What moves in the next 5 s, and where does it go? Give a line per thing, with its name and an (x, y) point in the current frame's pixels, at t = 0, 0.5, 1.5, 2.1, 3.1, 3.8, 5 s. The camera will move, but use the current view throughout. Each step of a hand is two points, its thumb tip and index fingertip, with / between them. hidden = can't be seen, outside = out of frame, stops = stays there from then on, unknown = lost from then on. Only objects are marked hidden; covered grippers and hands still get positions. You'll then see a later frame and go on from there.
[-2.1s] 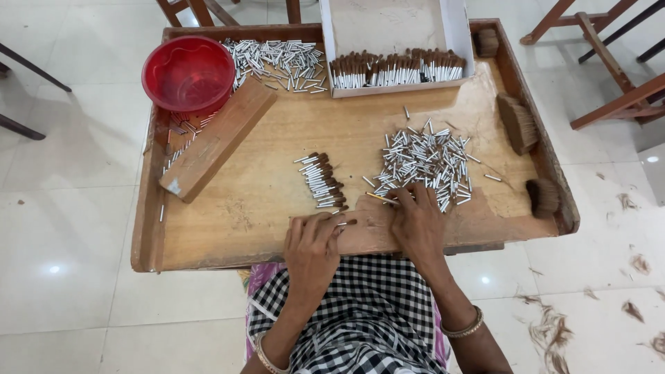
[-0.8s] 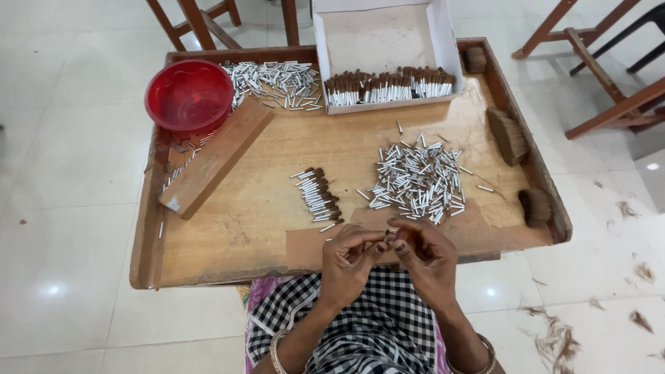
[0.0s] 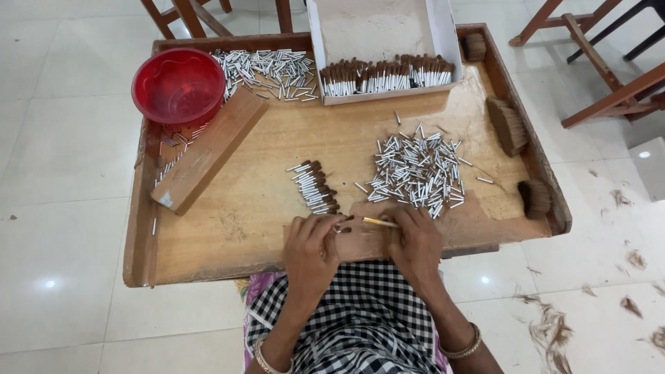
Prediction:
thin yellow-tipped stick tool: (380, 222) (403, 214) hidden hidden (384, 232) (436, 245) (389, 230)
silver ferrule with brown bristles: hidden (385, 214) (382, 222) (374, 225) hidden hidden hidden
silver ferrule with brown bristles: hidden hidden hidden hidden (357, 223) (381, 238) hidden
left hand: (335, 229)/(341, 217) (381, 218)/(380, 211) (379, 229)/(381, 220) (376, 234)/(381, 232) (362, 234)/(362, 227) (379, 246)/(382, 239) (365, 225)/(364, 221)
right hand: (392, 225)/(386, 215) (401, 218)/(394, 206) (396, 227)/(396, 215) (381, 236)/(380, 229) (404, 240)/(395, 230) (389, 236)/(387, 232) (391, 233)/(389, 214)

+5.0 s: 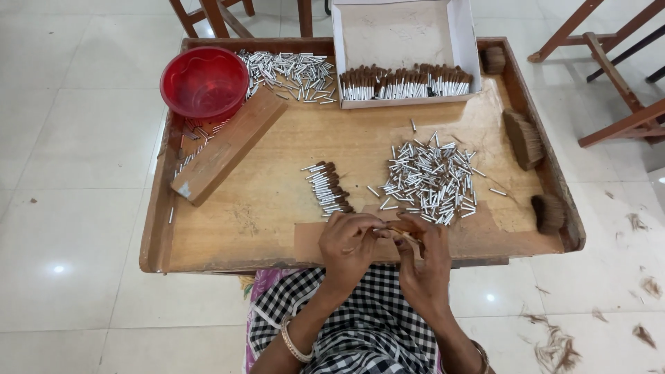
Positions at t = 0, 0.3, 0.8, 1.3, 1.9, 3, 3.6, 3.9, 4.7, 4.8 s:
thin yellow-tipped stick tool: (401, 233) (394, 235) hidden hidden (404, 222) hidden hidden (389, 194) (397, 232) (396, 234)
silver ferrule with brown bristles: (380, 230) (367, 226) (390, 237) (384, 235) hidden hidden hidden hidden hidden hidden
silver ferrule with brown bristles: hidden hidden hidden hidden (388, 234) (389, 237) (381, 236) (351, 233) hidden hidden
left hand: (377, 226)/(377, 222) (374, 228)/(374, 225) (387, 244)/(388, 235) (384, 241)/(389, 241) (382, 231)/(382, 221) (385, 241)/(389, 234) (382, 240)/(387, 244) (332, 211)/(339, 198) (375, 224)/(376, 221) (378, 227)/(377, 224)
right hand: (403, 236)/(403, 217) (415, 243)/(406, 232) (398, 239)/(395, 228) (390, 247)/(392, 241) (401, 228)/(395, 218) (399, 236)/(398, 225) (388, 245)/(390, 244) (382, 208)/(400, 205) (418, 241)/(412, 231) (419, 243)/(410, 234)

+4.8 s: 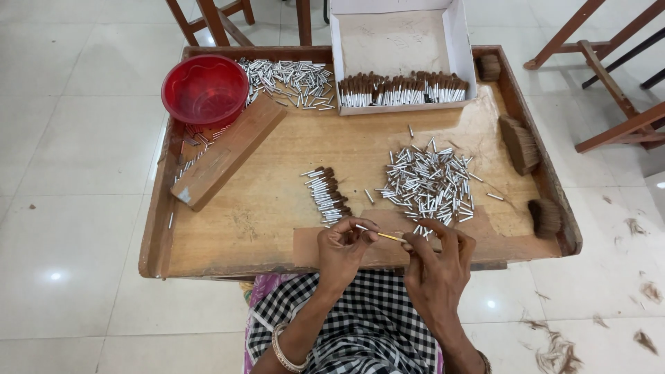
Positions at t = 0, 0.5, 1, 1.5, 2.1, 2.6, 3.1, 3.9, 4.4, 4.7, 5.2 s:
thin yellow-tipped stick tool: (394, 238) (395, 240) (392, 242) (389, 246) (419, 243) (446, 241) (378, 245) (402, 227) (393, 234) (390, 239) (386, 246)
silver ferrule with brown bristles: (366, 229) (369, 233) (364, 233) (365, 236) (390, 240) (392, 244) (354, 226) hidden hidden hidden hidden
silver ferrule with brown bristles: hidden hidden hidden hidden hidden hidden hidden (367, 216) (370, 224) (388, 240) (377, 232)
left hand: (376, 231)/(375, 229) (378, 234)/(380, 228) (374, 238)/(371, 234) (375, 237)/(375, 233) (380, 246)/(384, 239) (382, 252)/(392, 245) (356, 228)/(362, 226) (377, 217)/(377, 215) (376, 230)/(379, 223) (388, 246)/(392, 239) (382, 239)/(387, 240)
right hand: (417, 247)/(408, 238) (407, 243)/(400, 235) (414, 249)/(404, 240) (403, 251)/(396, 239) (404, 245)/(402, 233) (407, 240)/(398, 237) (380, 232)/(379, 228) (417, 234)/(411, 224) (408, 240)/(401, 231) (397, 239)/(396, 232) (394, 239)/(390, 229)

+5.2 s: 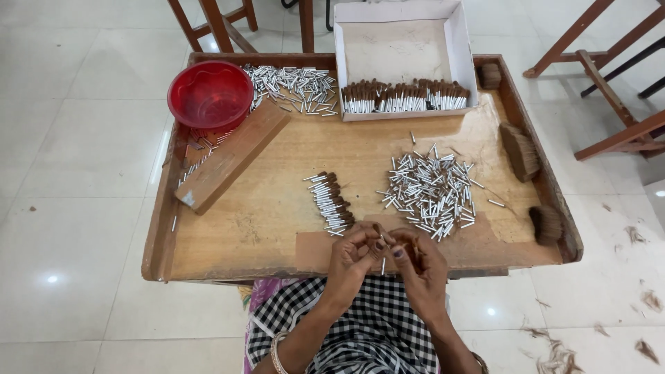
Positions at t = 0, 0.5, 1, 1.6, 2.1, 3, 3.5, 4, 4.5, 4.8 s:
thin yellow-tipped stick tool: (390, 250) (385, 258) (397, 268) (396, 249) (396, 236) (395, 218) (409, 216) (407, 231) (406, 229) (401, 227)
silver ferrule with brown bristles: (381, 236) (351, 238) hidden hidden hidden hidden hidden hidden hidden hidden
silver ferrule with brown bristles: (383, 266) (387, 254) (391, 243) (369, 238) (389, 245) (354, 240) hidden hidden hidden hidden
silver ferrule with brown bristles: hidden hidden hidden hidden hidden hidden (384, 227) (377, 221) (384, 221) (404, 220)
left hand: (387, 243)/(391, 244) (338, 224)/(346, 210) (387, 251)/(394, 234) (378, 244)/(378, 242) (382, 251)/(387, 244) (345, 232)/(353, 222) (392, 233)/(388, 217) (384, 224)/(383, 221) (392, 221)/(391, 219) (397, 220)/(399, 211)
right hand: (398, 244)/(394, 233) (387, 265)/(397, 257) (410, 255)/(401, 238) (418, 256)/(409, 245) (406, 252)/(404, 239) (400, 224)/(400, 218) (407, 228)/(404, 220) (426, 240)/(418, 228) (421, 238)/(414, 225) (415, 225)/(418, 213)

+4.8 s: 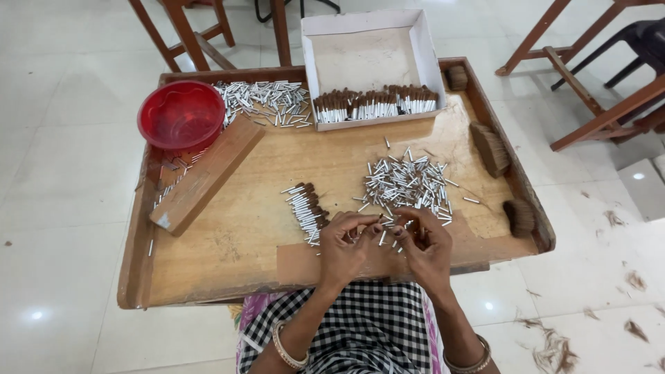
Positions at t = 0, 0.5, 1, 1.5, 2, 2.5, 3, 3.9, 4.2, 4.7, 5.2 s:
thin yellow-tipped stick tool: (381, 231) (374, 228) (367, 225) (388, 223) (383, 240) hidden hidden (378, 236) (376, 241) (367, 237) (359, 233)
silver ferrule with brown bristles: (382, 224) (368, 226) (333, 249) hidden hidden hidden hidden hidden hidden hidden hidden
silver ferrule with brown bristles: hidden hidden hidden (363, 228) (360, 234) (374, 245) (365, 247) hidden hidden hidden hidden
silver ferrule with brown bristles: hidden hidden hidden hidden hidden hidden hidden (348, 229) (352, 235) (372, 245) (361, 243)
left hand: (376, 225)/(377, 216) (378, 236)/(380, 231) (320, 227)/(325, 213) (366, 226)/(366, 224) (368, 235)/(368, 231) (375, 252)/(376, 243) (360, 245)/(365, 243) (356, 232)/(355, 231) (361, 237)/(360, 236) (371, 252)/(371, 243) (362, 247)/(365, 247)
right hand: (394, 228)/(396, 216) (395, 231)/(386, 219) (384, 234)/(376, 221) (394, 240)/(391, 225) (397, 246)/(390, 237) (381, 245)/(380, 239) (373, 250)/(375, 251) (394, 241)/(388, 236) (395, 246)/(387, 238) (380, 245)/(377, 235) (366, 252)/(369, 245)

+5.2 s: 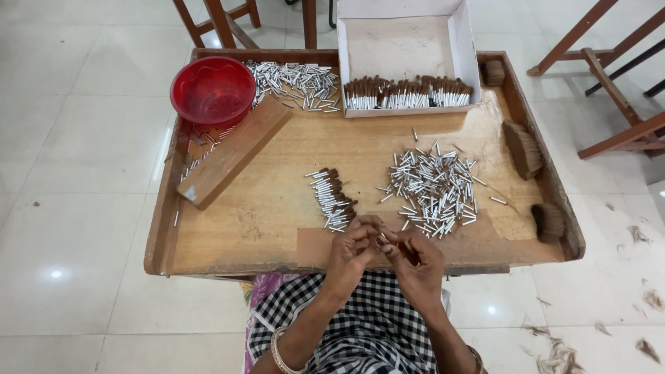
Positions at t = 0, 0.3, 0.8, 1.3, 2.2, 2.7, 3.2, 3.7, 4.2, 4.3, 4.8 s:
thin yellow-tipped stick tool: (382, 226) (377, 223) (402, 222) (388, 236) (388, 264) (394, 232) (400, 233) hidden hidden hidden (397, 201)
silver ferrule with brown bristles: (383, 236) (351, 238) hidden hidden hidden hidden hidden hidden hidden hidden hidden
silver ferrule with brown bristles: hidden hidden (379, 230) (365, 224) (375, 230) hidden hidden hidden hidden hidden hidden
silver ferrule with brown bristles: hidden hidden hidden hidden hidden hidden (375, 221) (396, 231) (381, 231) (389, 240) (359, 238)
left hand: (385, 239)/(388, 240) (339, 211)/(346, 199) (382, 234)/(383, 227) (372, 227)/(372, 224) (373, 238)/(380, 233) (382, 236)/(388, 225) (380, 225)/(378, 225) (390, 239)/(390, 231) (389, 239)/(395, 241) (391, 244)/(395, 246) (353, 217)/(356, 204)
right hand: (387, 245)/(391, 239) (393, 233)/(384, 223) (411, 236)/(406, 221) (403, 242)/(398, 234) (397, 257)/(393, 250) (414, 237)/(408, 227) (418, 242)/(413, 233) (406, 241)/(405, 228) (403, 245)/(402, 232) (393, 249)/(397, 246) (412, 219)/(408, 208)

